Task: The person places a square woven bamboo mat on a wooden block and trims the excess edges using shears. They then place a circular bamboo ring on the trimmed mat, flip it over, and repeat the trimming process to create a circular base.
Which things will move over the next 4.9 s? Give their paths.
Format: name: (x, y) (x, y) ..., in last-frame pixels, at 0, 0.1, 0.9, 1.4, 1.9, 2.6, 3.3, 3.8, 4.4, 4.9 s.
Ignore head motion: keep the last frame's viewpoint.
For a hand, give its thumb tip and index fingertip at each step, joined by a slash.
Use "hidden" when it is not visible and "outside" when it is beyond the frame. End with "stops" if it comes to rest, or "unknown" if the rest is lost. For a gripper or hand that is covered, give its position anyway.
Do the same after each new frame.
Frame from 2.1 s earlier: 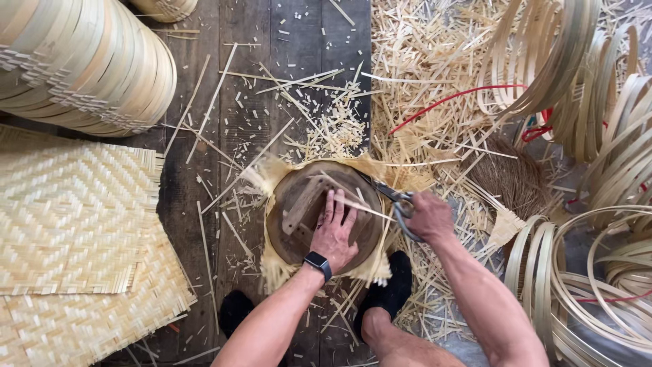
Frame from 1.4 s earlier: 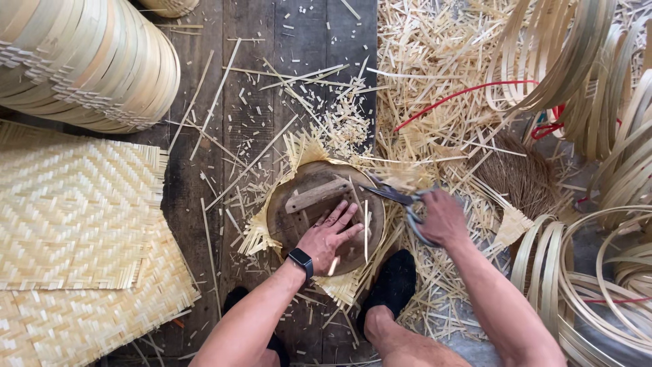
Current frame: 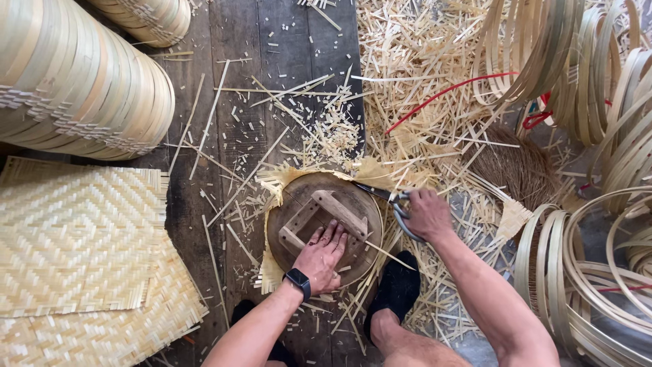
metal shears: (393, 199) (381, 197) (396, 197) (391, 196) (391, 194) (387, 194) (393, 197) (393, 200) (424, 226) (420, 225)
round wooden block with handle frame: (323, 228) (322, 230) (322, 228) (319, 225) (320, 226) (320, 225) (327, 227) (329, 231) (328, 229) (340, 221)
round woven bamboo tray: (323, 230) (322, 232) (322, 230) (319, 226) (320, 227) (320, 226) (327, 229) (329, 233) (328, 231) (339, 223)
left hand: (336, 277)/(342, 233) (336, 279)/(342, 234) (349, 246)/(322, 206) (348, 248)/(333, 203) (338, 260)/(344, 212) (312, 258)/(348, 232) (351, 267)/(341, 218) (345, 274)/(345, 224) (343, 276)/(345, 227) (361, 263)/(357, 214)
right hand: (396, 206)/(410, 197) (388, 202)/(400, 187) (401, 205)/(417, 200) (398, 204)/(410, 198) (391, 199)/(409, 193) (394, 200)/(408, 203) (397, 205)/(412, 200) (393, 210)/(412, 194) (423, 241)/(437, 231) (421, 238)/(434, 243)

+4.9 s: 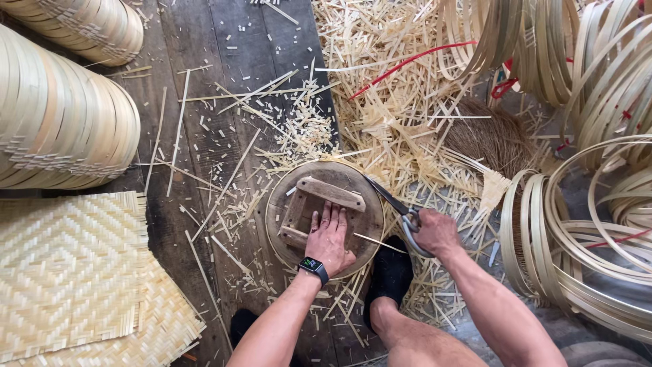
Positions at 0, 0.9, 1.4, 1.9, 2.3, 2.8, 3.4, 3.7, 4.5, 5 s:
metal shears: (403, 211) (379, 201) (371, 191) (411, 178) stops
round wooden block with handle frame: (324, 218) (312, 236) (312, 237) (315, 240) (315, 245) (318, 242) (316, 239) (314, 236) (315, 213) (304, 207)
round woven bamboo tray: (324, 220) (310, 238) (310, 238) (312, 240) (310, 243) (313, 243) (309, 242) (307, 240) (305, 219) (286, 217)
left hand: (350, 256)/(340, 208) (310, 279)/(329, 236) (304, 271)/(327, 246) (334, 185)/(329, 175) (336, 190)/(329, 185) (316, 181)/(307, 182) (274, 207)/(271, 215) (262, 230)/(258, 235) (312, 268)/(310, 272) (272, 236)/(261, 239)
right hand: (408, 223)/(422, 226) (386, 210)/(400, 209) (378, 198)/(393, 195) (396, 209)/(402, 207) (363, 217)/(367, 219) (367, 224)/(371, 226) (368, 226)/(371, 227) (365, 220)/(366, 220) (367, 221)/(371, 225) (288, 222)/(305, 194)

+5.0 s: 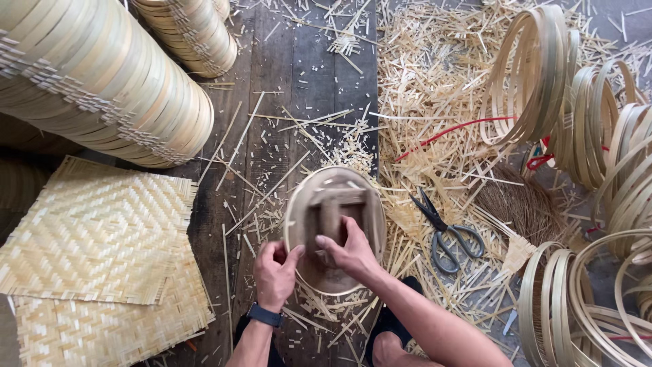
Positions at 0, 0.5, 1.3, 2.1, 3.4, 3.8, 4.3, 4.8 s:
round wooden block with handle frame: (336, 229) (378, 236) (393, 269) (343, 230) (335, 225) (333, 227) hidden hidden
round woven bamboo tray: (330, 231) (338, 203) (291, 41) (281, 43) (281, 43) (281, 43) (281, 43) hidden
square woven bamboo mat: (102, 232) (102, 232) (102, 232) (89, 225) (213, 226) (211, 216) (303, 214) (329, 236)
left hand: (300, 249)/(288, 251) (298, 222)/(298, 200) (311, 185)/(301, 175) (169, 294)/(131, 256) (223, 301)/(214, 240) (219, 263)/(219, 251) (302, 279)/(309, 274) (282, 236)/(274, 229)
right hand: (320, 239)/(340, 217) (403, 239)/(391, 225) (430, 262)/(406, 254) (380, 255)/(375, 253) (385, 257)/(386, 252) (380, 262)/(381, 258) (417, 245)/(393, 239) (378, 241)/(388, 236)

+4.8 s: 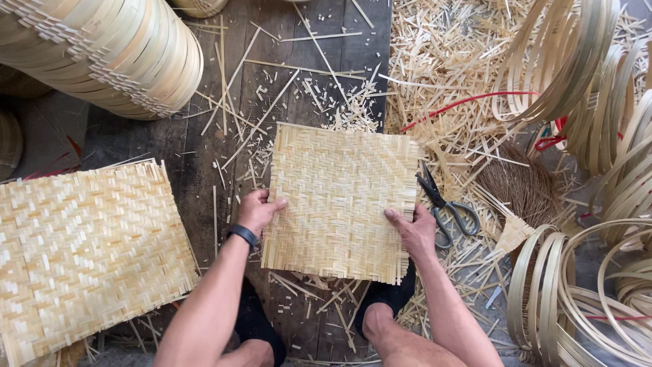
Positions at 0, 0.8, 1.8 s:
square woven bamboo mat: (341, 203) (363, 208) (345, 196)
left hand: (287, 201)/(278, 193) (356, 259)/(353, 262) (289, 199)/(280, 193)
right hand: (386, 212)/(396, 208) (342, 232)/(347, 202) (400, 207)/(411, 198)

